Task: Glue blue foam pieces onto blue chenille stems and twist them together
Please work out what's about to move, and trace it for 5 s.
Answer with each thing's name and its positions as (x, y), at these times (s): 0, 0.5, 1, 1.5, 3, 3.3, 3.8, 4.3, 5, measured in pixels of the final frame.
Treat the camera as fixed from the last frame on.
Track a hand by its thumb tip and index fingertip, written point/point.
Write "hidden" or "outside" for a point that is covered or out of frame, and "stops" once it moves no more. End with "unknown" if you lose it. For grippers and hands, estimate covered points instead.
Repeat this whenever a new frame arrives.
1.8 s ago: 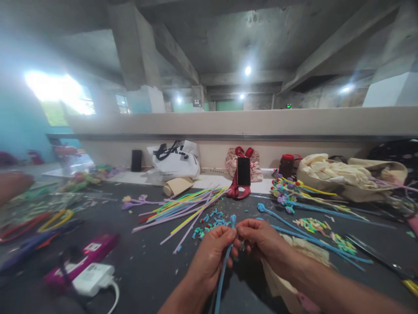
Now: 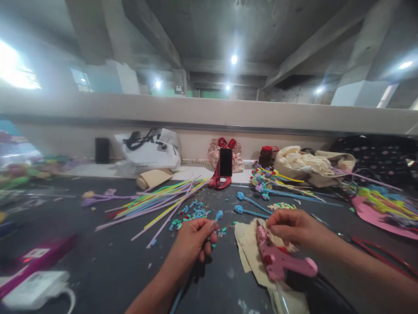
blue chenille stem with knotted head: (204, 246) (221, 261) (247, 256) (232, 247) (222, 237) (224, 237) (226, 238) (226, 240) (223, 248)
pink hot glue gun: (277, 259) (275, 257) (299, 240) (298, 205) (284, 225) (285, 225) (283, 227) (288, 223) (284, 227)
small blue foam piece: hidden hidden hidden (236, 243) hidden hidden hidden (229, 238) hidden
left hand: (218, 222)/(217, 232) (240, 226)/(239, 235) (252, 239)/(253, 251) (243, 221)/(243, 231) (231, 221)/(232, 228) (232, 225)/(227, 238) (232, 221)/(233, 229) (236, 217)/(236, 226) (238, 227)/(237, 238)
right hand: (271, 233)/(270, 235) (300, 271)/(285, 259) (310, 251)/(295, 238) (300, 220)/(295, 227) (285, 240)/(275, 253) (287, 237)/(276, 258) (287, 243)/(280, 266) (290, 239)/(275, 251) (286, 242)/(291, 264)

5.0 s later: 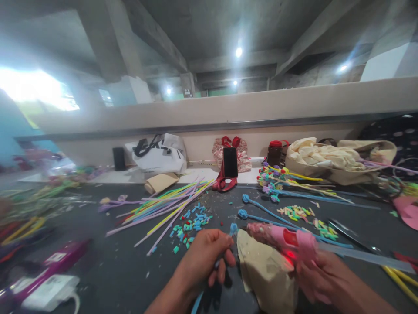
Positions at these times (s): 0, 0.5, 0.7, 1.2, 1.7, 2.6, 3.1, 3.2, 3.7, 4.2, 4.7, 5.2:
blue chenille stem with knotted head: (216, 264) (218, 267) (218, 267) (219, 269) (219, 268) (218, 268) (212, 275) (215, 277) (218, 285) (221, 273) (233, 277) (234, 278)
pink hot glue gun: (290, 242) (285, 249) (282, 247) (281, 246) (282, 245) (283, 243) (271, 270) (268, 272) (271, 275) (274, 279) stops
small blue foam piece: hidden hidden hidden hidden hidden hidden (218, 259) (221, 260) (231, 255) (241, 251) (250, 247) (250, 252)
left hand: (235, 239)/(233, 252) (235, 242)/(236, 255) (237, 243)/(237, 257) (238, 243)/(238, 259) (237, 244)/(239, 258) (236, 243)/(237, 255) (228, 233)/(232, 241) (231, 235)/(235, 243) (238, 248)/(237, 249) (242, 246)/(244, 257) (248, 260)/(252, 273) (248, 262)/(254, 281)
right hand: (291, 264)/(300, 290) (289, 274)/(304, 302) (285, 269)/(297, 297) (283, 269)/(292, 296) unknown

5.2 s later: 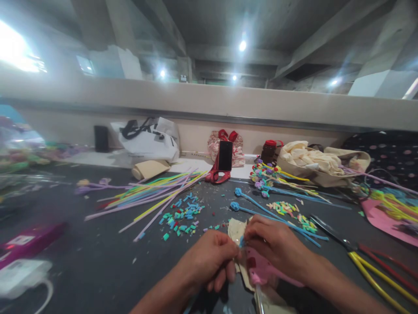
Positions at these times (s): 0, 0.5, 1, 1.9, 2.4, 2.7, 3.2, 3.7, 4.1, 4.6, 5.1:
blue chenille stem with knotted head: (225, 264) (225, 265) (219, 255) (222, 251) (222, 251) (219, 248) (222, 245) (222, 245) (220, 243) (217, 246) (216, 246)
left hand: (240, 250)/(244, 267) (240, 250)/(243, 267) (235, 235)/(239, 245) (236, 231)/(241, 244) (236, 231)/(240, 244) (236, 227)/(237, 239) (234, 226)/(231, 235) (232, 228)/(224, 234) (230, 223)/(223, 233) stops
right hand: (250, 242)/(249, 247) (249, 241)/(248, 247) (265, 216)/(253, 215) (254, 231)/(239, 218) (252, 232)/(239, 221) (259, 216)/(249, 207) (266, 230)/(263, 240) (261, 236)/(251, 239) (262, 241)/(249, 244) (262, 240)/(255, 252) (260, 240)/(256, 253)

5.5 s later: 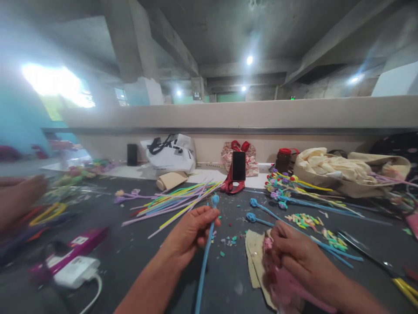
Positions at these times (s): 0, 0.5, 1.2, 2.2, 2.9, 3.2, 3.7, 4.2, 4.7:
blue chenille stem with knotted head: (206, 253) (187, 251) (177, 250) (182, 246) (179, 241) (180, 242) (183, 243) (212, 245) (228, 251)
small blue foam piece: hidden hidden hidden hidden hidden hidden hidden (218, 216) (235, 237)
left hand: (221, 212)/(217, 219) (199, 206)/(199, 210) (183, 201)/(185, 202) (189, 201)/(191, 207) (186, 200)/(187, 205) (187, 199)/(188, 206) (192, 202)/(194, 211) (214, 213)/(215, 224) (233, 230)/(230, 244)
right hand: (284, 255)/(281, 271) (280, 260)/(280, 275) (237, 238)/(230, 247) (226, 232)/(227, 235) (212, 214)/(210, 216) (211, 217)/(209, 219) (213, 215)/(211, 214) (219, 218)/(220, 218) (242, 239)/(239, 245)

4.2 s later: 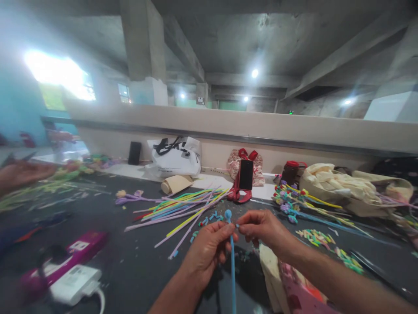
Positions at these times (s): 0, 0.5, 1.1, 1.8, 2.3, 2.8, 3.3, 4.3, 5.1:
blue chenille stem with knotted head: (233, 260) (252, 268) (255, 275) (257, 278) (253, 272) (254, 273) (257, 268) (254, 268) (255, 278)
small blue foam piece: (237, 227) (256, 252) (264, 262) (267, 263) (262, 252) (262, 253) (262, 241) (257, 251) hidden
left hand: (234, 224)/(234, 236) (256, 244)/(253, 259) (264, 252)/(262, 273) (265, 256)/(265, 272) (259, 248)/(260, 265) (260, 248)/(261, 265) (258, 246)/(260, 254) (257, 246)/(256, 252) (257, 245)/(260, 267)
right hand: (239, 229)/(238, 230) (264, 255)/(261, 261) (267, 264)/(267, 265) (273, 266)/(270, 267) (275, 238)/(266, 241) (267, 255)/(267, 257) (267, 245)/(267, 249) (261, 253)/(260, 259) (331, 293)/(327, 295)

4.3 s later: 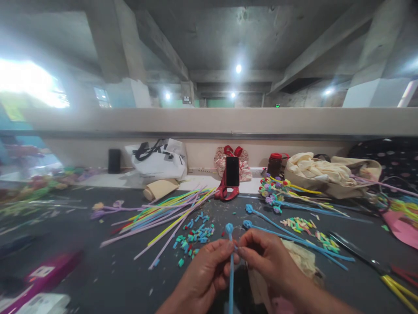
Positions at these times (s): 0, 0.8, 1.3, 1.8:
blue chenille stem with knotted head: (232, 267) (232, 277) (261, 297) (259, 293)
pink hot glue gun: (283, 305) (283, 305) (289, 284) (353, 222)
left hand: (235, 244)/(236, 250) (235, 243)/(238, 265) (268, 274)/(267, 284) (265, 272)/(263, 280)
right hand: (240, 251)/(240, 257) (306, 279)/(303, 281) (316, 312)/(311, 306) (355, 250)/(336, 240)

